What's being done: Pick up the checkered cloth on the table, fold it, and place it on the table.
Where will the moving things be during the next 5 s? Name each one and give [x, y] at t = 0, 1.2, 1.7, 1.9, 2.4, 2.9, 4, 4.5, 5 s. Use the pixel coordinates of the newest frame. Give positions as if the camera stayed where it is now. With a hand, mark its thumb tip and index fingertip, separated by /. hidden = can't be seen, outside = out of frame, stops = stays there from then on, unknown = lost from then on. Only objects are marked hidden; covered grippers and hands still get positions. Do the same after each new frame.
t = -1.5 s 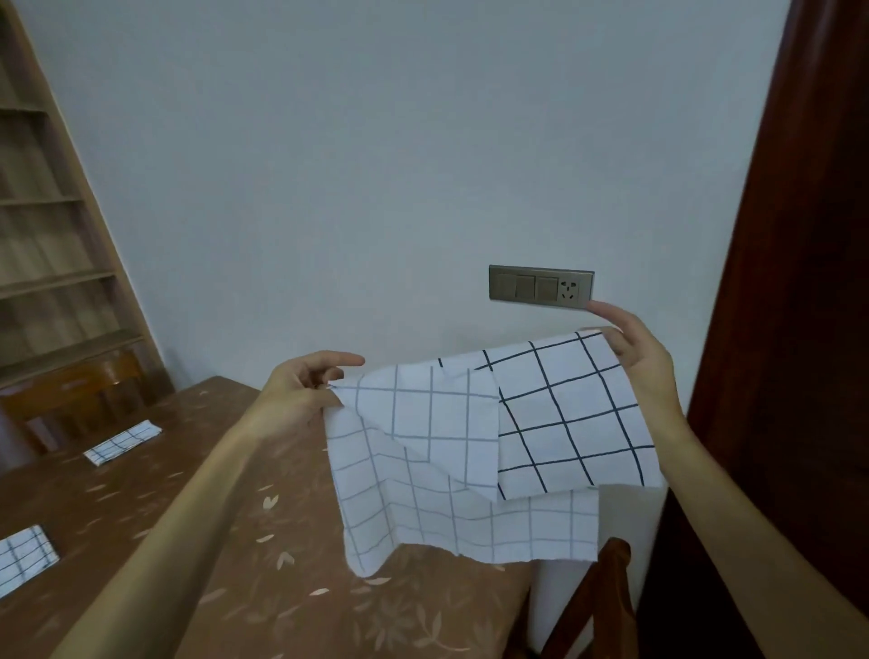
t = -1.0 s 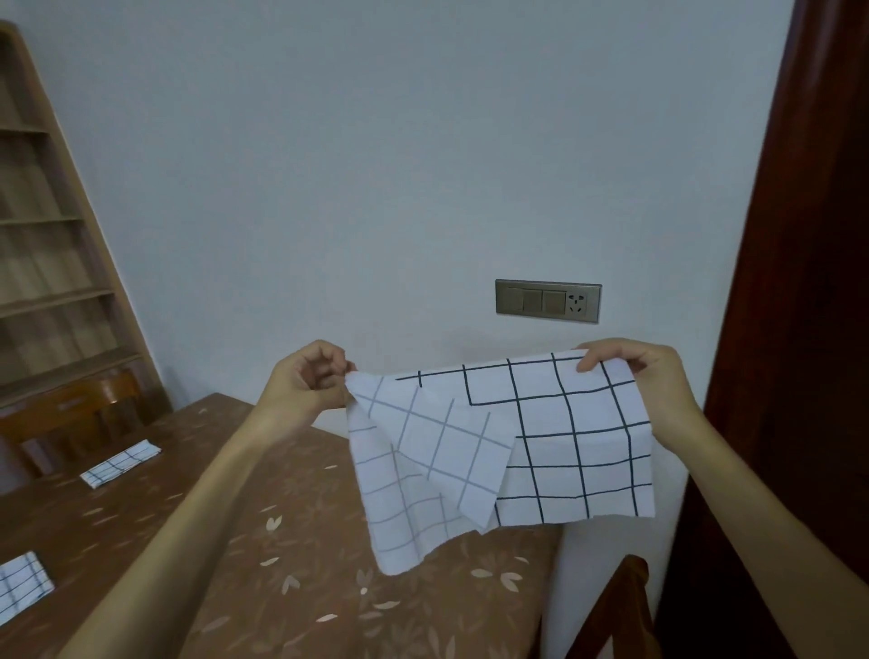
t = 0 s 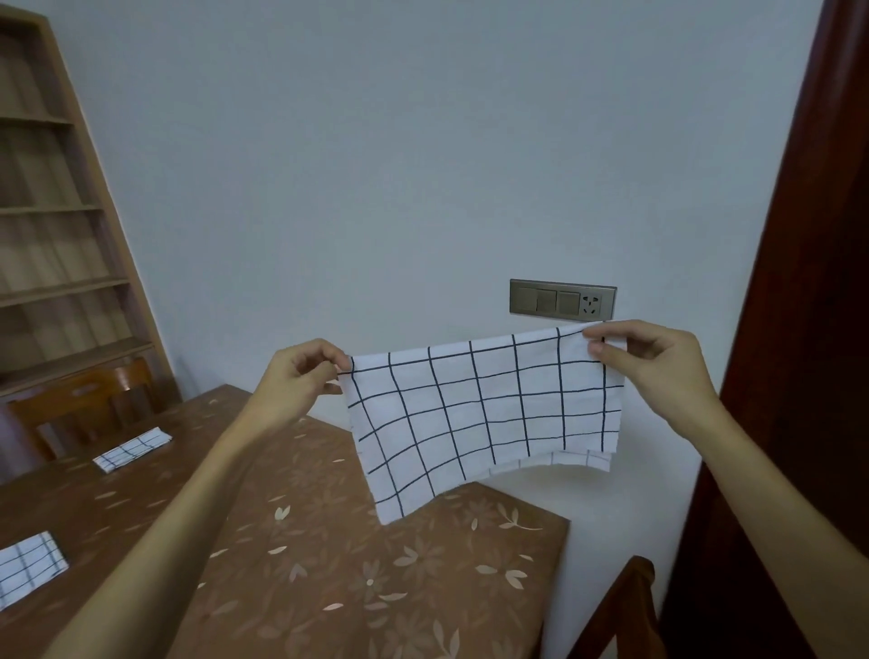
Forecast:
white checkered cloth: [482, 408] [456, 445] [459, 438] [459, 442] [457, 444] [493, 428] [481, 417] [463, 466] [463, 476]
left hand: [327, 367]/[350, 372] [427, 376]/[418, 354] [411, 347]/[411, 345] [410, 346]/[410, 346] [404, 338]/[404, 349] [429, 427]/[431, 406] [384, 402]/[385, 392] [353, 396]/[375, 401] [448, 453]/[444, 437]
right hand: [591, 346]/[588, 332] [523, 379]/[527, 375] [535, 348]/[525, 352] [550, 323]/[550, 369] [531, 345]/[526, 360] [562, 321]/[553, 319] [541, 399]/[531, 388] [561, 383]/[526, 407] [495, 399]/[484, 354]

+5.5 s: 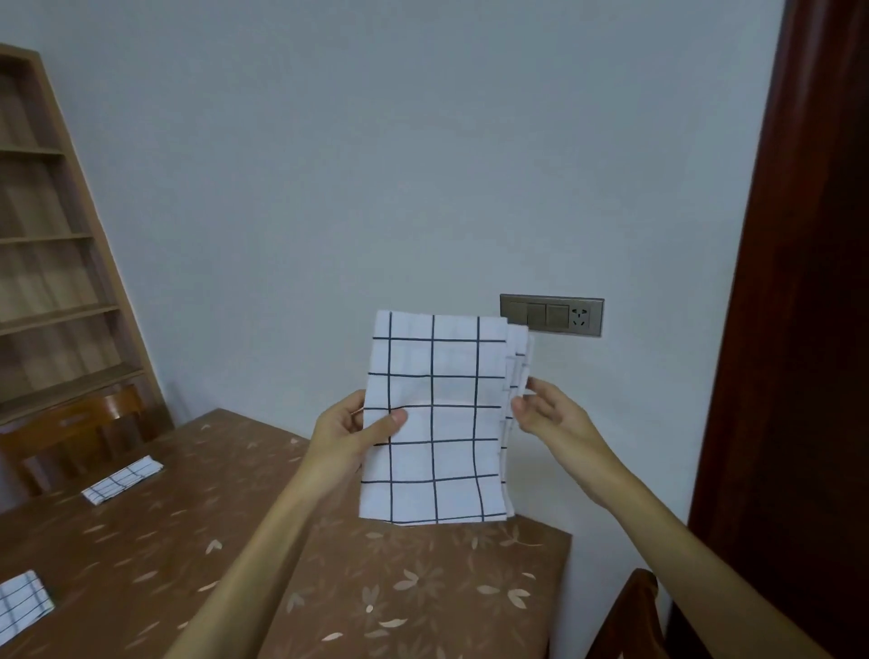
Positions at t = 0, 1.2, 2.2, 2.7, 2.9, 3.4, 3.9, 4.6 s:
white checkered cloth: [440, 419] [451, 421] [440, 455] [436, 486] [423, 503] [441, 593] outside outside
left hand: [402, 417]/[404, 399] [405, 424]/[398, 404] [382, 434]/[372, 414] [381, 479]/[378, 475] [368, 500]/[360, 507] [402, 611]/[386, 590] outside outside
right hand: [511, 402]/[510, 377] [493, 420]/[484, 410] [475, 444]/[471, 422] [471, 450]/[468, 446] [454, 464]/[452, 467] [471, 551]/[470, 554] [497, 623]/[508, 624] [478, 648]/[457, 628]

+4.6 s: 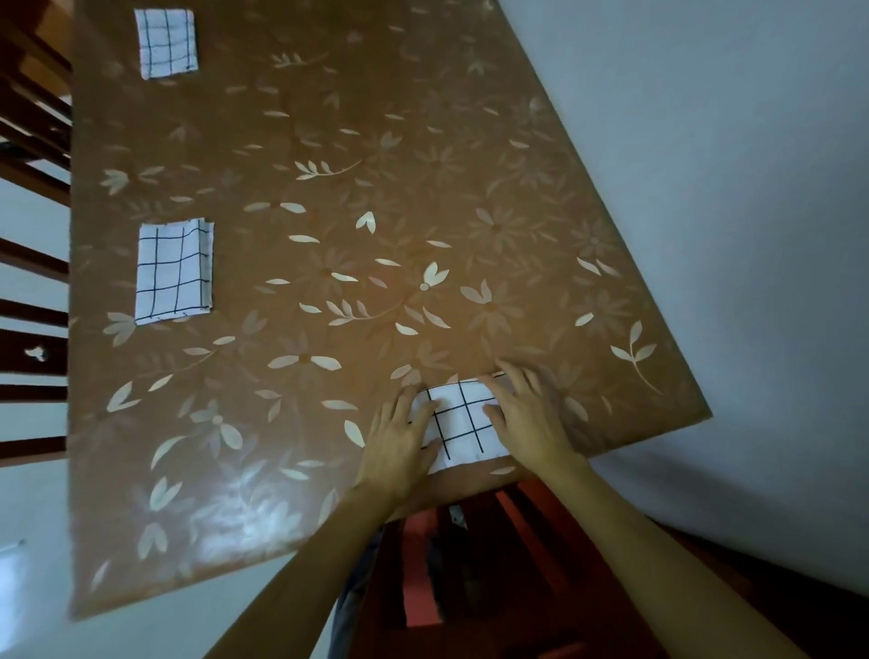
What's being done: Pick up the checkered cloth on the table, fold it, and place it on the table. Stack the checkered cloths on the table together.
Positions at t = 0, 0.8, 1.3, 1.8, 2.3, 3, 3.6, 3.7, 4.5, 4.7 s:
white checkered cloth: [463, 423] [457, 450] [451, 447] [492, 439] stops
white checkered cloth: [174, 270] [174, 270] [174, 270] [174, 270] [174, 270] [170, 269] [153, 290] [142, 303] [123, 328] [134, 325]
left hand: [433, 450]/[433, 408] [424, 471]/[421, 436] [415, 481]/[413, 427] [299, 483]/[298, 452] [97, 439]/[96, 420] [137, 333]/[140, 317] [108, 341]/[118, 337] [96, 356]/[106, 350] [50, 388]/[60, 367] outside/[13, 394]
right hand: [489, 411]/[485, 379] [484, 441]/[481, 406] [469, 450]/[483, 413] [382, 439]/[400, 402] [192, 424]/[210, 382] [169, 310]/[182, 279] [148, 333]/[160, 306] [135, 348]/[148, 319] [103, 370]/[118, 342] [42, 373]/[60, 349]

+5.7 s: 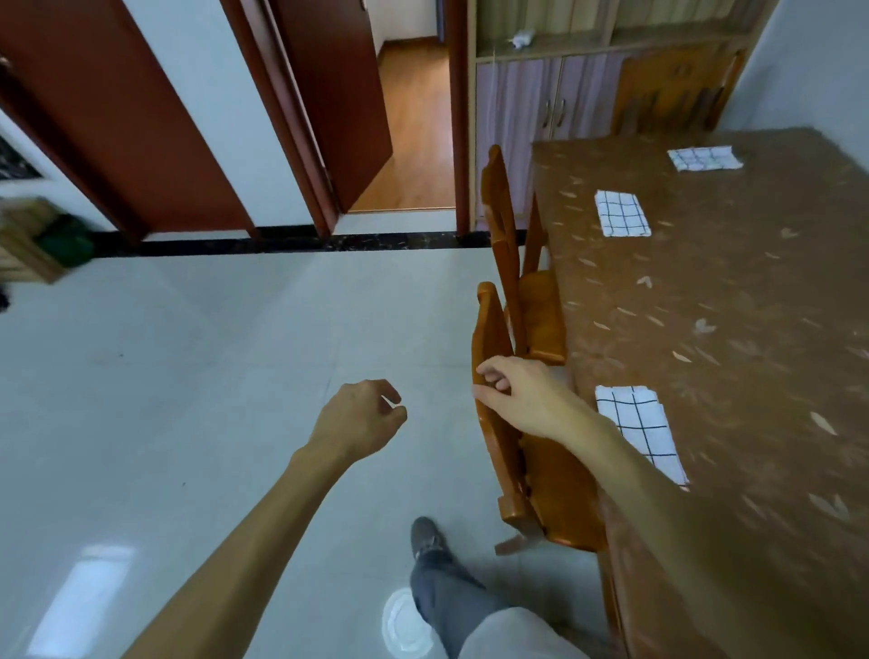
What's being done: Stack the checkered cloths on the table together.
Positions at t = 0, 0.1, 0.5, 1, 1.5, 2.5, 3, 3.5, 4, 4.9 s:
white checkered cloth: [622, 213] [622, 213] [622, 213] [622, 213] [622, 213] [620, 217] [594, 227] [571, 228] stops
left hand: [399, 405]/[396, 399] [396, 375]/[392, 370] [415, 258]/[412, 258] [489, 197]/[492, 201] [536, 164]/[544, 170] [602, 190]/[610, 193] [575, 198]/[586, 205] [551, 198]/[564, 204] [560, 166]/[575, 169] [574, 47]/[580, 50]
right hand: [475, 383]/[476, 362] [462, 359]/[464, 342] [456, 269]/[463, 256] [512, 213]/[523, 209] [559, 178]/[561, 180] [609, 221]/[624, 231] [584, 231]/[593, 240] [561, 230]/[570, 241] [574, 194]/[588, 203] [584, 44]/[597, 43]

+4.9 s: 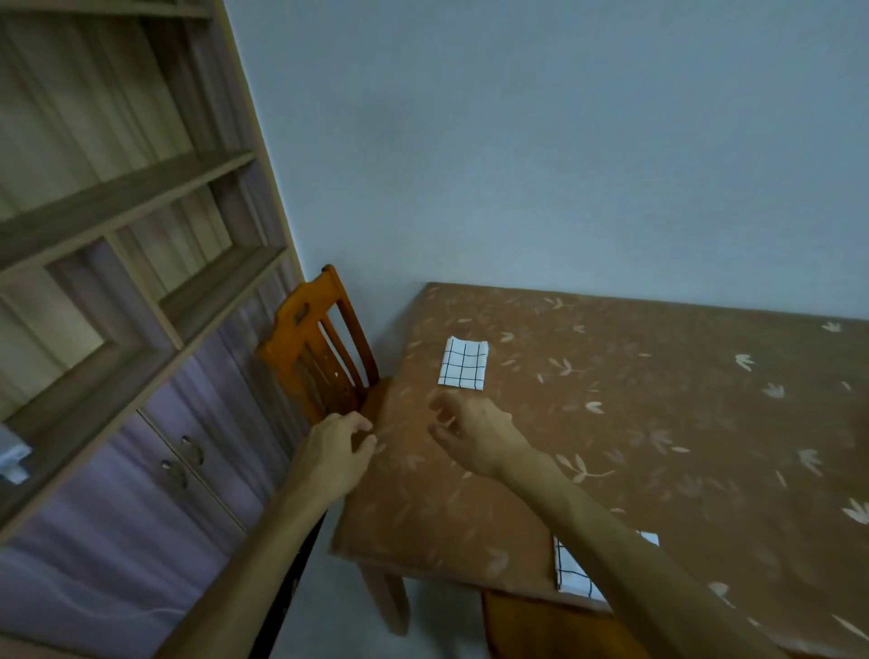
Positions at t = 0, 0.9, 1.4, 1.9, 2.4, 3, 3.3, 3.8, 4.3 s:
white checkered cloth: [464, 363] [464, 363] [464, 363] [463, 362] [448, 351] [436, 354] [434, 353] [425, 353] [426, 356]
left hand: [371, 430]/[369, 422] [336, 379]/[340, 377] [405, 374]/[410, 373] [434, 367]/[442, 362] [426, 350]/[431, 344] [412, 354]/[419, 344] [412, 354]/[419, 349] [401, 362]/[409, 356] [403, 361]/[409, 350]
right hand: [436, 423]/[432, 403] [382, 376]/[386, 372] [433, 390]/[443, 383] [461, 374]/[476, 369] [439, 363]/[451, 357] [435, 365]/[444, 363] [429, 360]/[442, 357] [418, 359]/[429, 356] [424, 363]/[435, 362]

